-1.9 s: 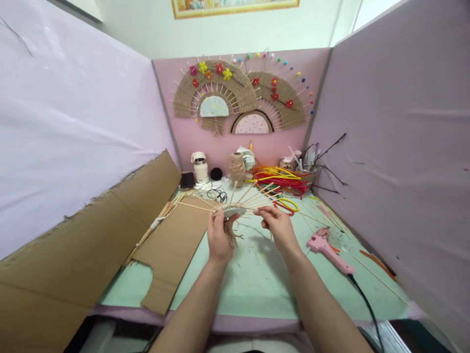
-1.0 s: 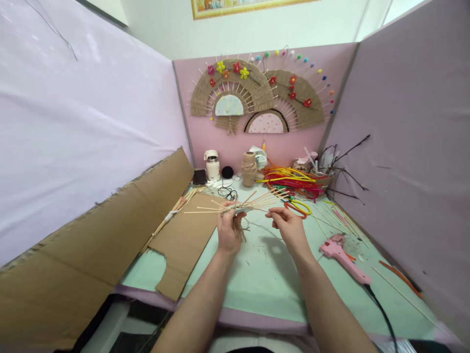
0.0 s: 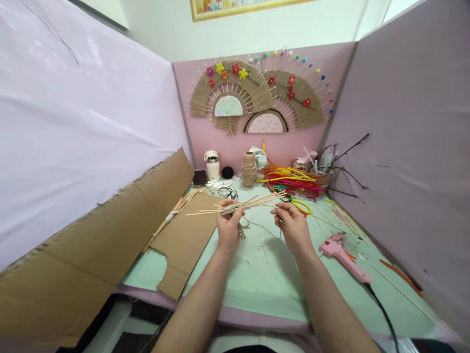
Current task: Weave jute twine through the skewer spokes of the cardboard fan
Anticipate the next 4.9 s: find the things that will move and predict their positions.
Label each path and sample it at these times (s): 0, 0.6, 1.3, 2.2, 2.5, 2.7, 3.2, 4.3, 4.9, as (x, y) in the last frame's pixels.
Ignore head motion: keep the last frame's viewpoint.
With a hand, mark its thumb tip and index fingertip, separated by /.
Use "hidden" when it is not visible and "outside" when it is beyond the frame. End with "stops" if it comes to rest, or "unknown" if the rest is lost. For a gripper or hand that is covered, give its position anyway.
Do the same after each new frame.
cardboard fan with bare skewer spokes: (232, 209) (233, 209) (229, 208) (238, 206) (245, 209) (251, 209) (260, 204) (261, 204) (248, 206)
jute twine strand: (264, 227) (269, 218) (266, 226) (258, 223) (262, 232) (265, 234) (271, 229) (270, 227) (261, 228)
left hand: (242, 206)/(233, 202) (244, 207)/(232, 204) (239, 204)/(228, 203) (235, 203)/(231, 203) (241, 205)/(238, 205) (246, 208)/(245, 206) (254, 218)/(242, 201) (242, 207)/(229, 204) (247, 209)/(245, 204)
right hand: (276, 208)/(277, 205) (294, 210)/(292, 205) (283, 208)/(283, 204) (253, 231)/(258, 213) (256, 223)/(254, 209) (260, 218)/(259, 210) (267, 210)/(267, 205) (268, 210)/(268, 205) (264, 213)/(260, 212)

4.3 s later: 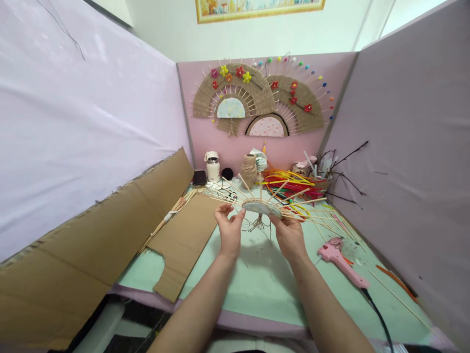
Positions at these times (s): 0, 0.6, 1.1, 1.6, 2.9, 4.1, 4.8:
cardboard fan with bare skewer spokes: (261, 207) (248, 208) (237, 203) (244, 210) (247, 208) (250, 215) (245, 207)
jute twine strand: (270, 229) (261, 231) (265, 223) (274, 215) (270, 221) (266, 229) (270, 219)
left hand: (243, 209)/(229, 205) (248, 211)/(246, 206) (239, 205)/(234, 202) (251, 212)/(248, 204) (247, 210)/(243, 205) (258, 218)/(256, 208) (245, 210)/(242, 205)
right hand: (269, 213)/(268, 207) (264, 216)/(261, 215) (285, 209)/(284, 212) (310, 204)/(301, 204) (274, 223)/(273, 231) (266, 231)/(265, 211) (272, 215)/(277, 209)

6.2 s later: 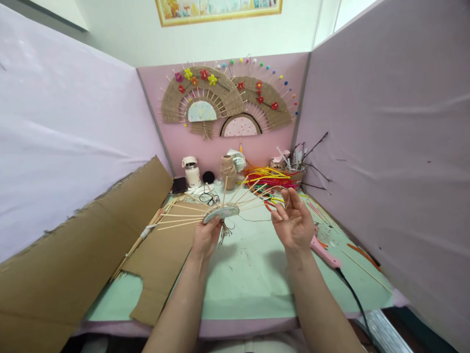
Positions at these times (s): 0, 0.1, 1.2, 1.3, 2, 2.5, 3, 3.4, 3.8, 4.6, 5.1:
jute twine strand: (257, 221) (258, 220) (244, 222) (245, 220) (246, 224) (243, 229) (251, 223) (264, 217) (257, 217) (243, 235) (250, 233)
left hand: (220, 215)/(216, 211) (222, 216)/(219, 211) (214, 213)/(212, 209) (212, 212)/(211, 209) (206, 215)/(209, 209) (203, 214)/(207, 208) (207, 214)/(209, 209) (217, 216)/(218, 211) (212, 213)/(211, 208) (208, 211)/(208, 209) (218, 215)/(217, 212)
right hand: (296, 200)/(291, 189) (297, 200)/(291, 189) (248, 226)/(248, 232) (249, 224)/(248, 230) (245, 228)/(240, 217) (252, 216)/(250, 223) (283, 203)/(278, 211) (289, 202)/(282, 202) (277, 206)/(273, 211) (246, 223)/(249, 225) (260, 227)/(254, 217)

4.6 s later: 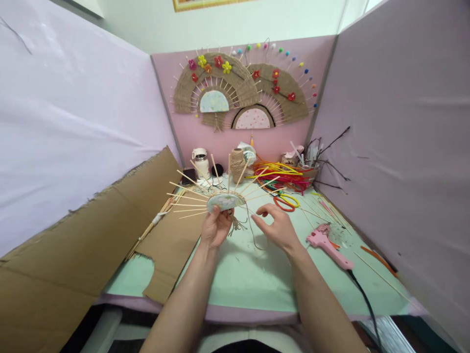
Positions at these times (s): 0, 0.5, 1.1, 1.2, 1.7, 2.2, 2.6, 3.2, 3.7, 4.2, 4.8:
cardboard fan with bare skewer spokes: (226, 201) (232, 203) (237, 206) (236, 205) (236, 206) (238, 208) (233, 204) (231, 202) (235, 203) (241, 210) (245, 217)
jute twine strand: (251, 227) (259, 226) (259, 217) (259, 217) (255, 226) (256, 233) (259, 220) (257, 219) (260, 226) (260, 233) (257, 238)
left hand: (218, 202)/(218, 201) (227, 206)/(226, 203) (232, 209)/(232, 204) (232, 209)/(231, 204) (230, 209)/(230, 203) (235, 211)/(234, 205) (227, 207)/(226, 202) (223, 205)/(223, 201) (227, 202)/(230, 197) (235, 206)/(239, 206) (245, 211)/(244, 210)
right hand: (255, 216)/(258, 218) (271, 221)/(265, 211) (260, 219)/(256, 204) (262, 219)/(257, 205) (258, 217)/(254, 205) (257, 219)/(254, 204) (265, 212)/(264, 215) (254, 211)/(251, 213) (254, 210)/(253, 215) (252, 216)/(252, 219) (249, 218)/(252, 221)

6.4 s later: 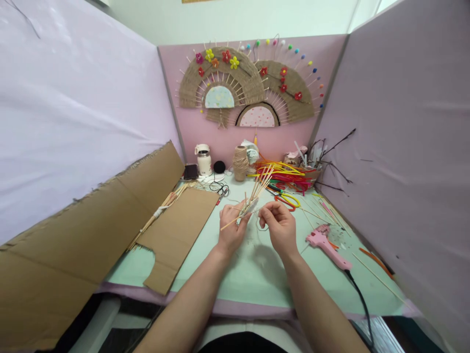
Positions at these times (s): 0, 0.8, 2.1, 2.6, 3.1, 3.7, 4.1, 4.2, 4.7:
cardboard fan with bare skewer spokes: (248, 208) (240, 203) (240, 204) (239, 199) (230, 197) (238, 201) stops
jute twine strand: (259, 225) (250, 218) (256, 221) (252, 222) (249, 219) (232, 210) stops
left hand: (252, 215)/(249, 201) (242, 209)/(240, 197) (243, 208)/(241, 198) (236, 203)/(237, 196) (221, 196)/(224, 203) (237, 208)/(240, 202) (235, 210)/(240, 201) (236, 209)/(239, 202) (235, 208)/(237, 197)
right hand: (263, 207)/(264, 211) (266, 215)/(261, 211) (276, 202)/(275, 196) (255, 189)/(259, 186) (250, 194)/(252, 197) (235, 218)/(227, 211) stops

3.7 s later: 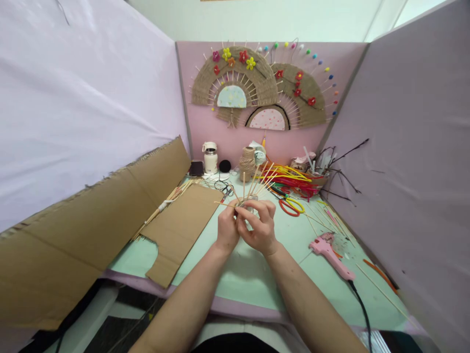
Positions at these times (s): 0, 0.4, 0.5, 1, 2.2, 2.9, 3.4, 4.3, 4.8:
cardboard fan with bare skewer spokes: (246, 201) (246, 201) (246, 201) (245, 203) (249, 199) (240, 201) (245, 206) (256, 214) (257, 215)
jute twine strand: (239, 209) (239, 209) (239, 208) (239, 208) (245, 227) (263, 225) (260, 230) (259, 243) (260, 244)
pink hot glue gun: (329, 255) (329, 255) (329, 255) (329, 255) (329, 255) (329, 247) (344, 233) (299, 250) (299, 250)
left hand: (243, 208)/(247, 202) (242, 209)/(247, 201) (242, 208)/(246, 201) (242, 207)/(245, 196) (244, 208)/(237, 195) (237, 206)/(221, 198) (240, 210)/(228, 203) (252, 225)/(242, 210) (253, 224)/(244, 210)
right hand: (242, 217)/(235, 209) (241, 214)/(235, 209) (243, 215)/(238, 208) (244, 215)/(238, 209) (257, 214)/(252, 208) (323, 249)/(329, 249) (342, 244)/(325, 239) (299, 262)/(282, 265) (302, 261)/(283, 265)

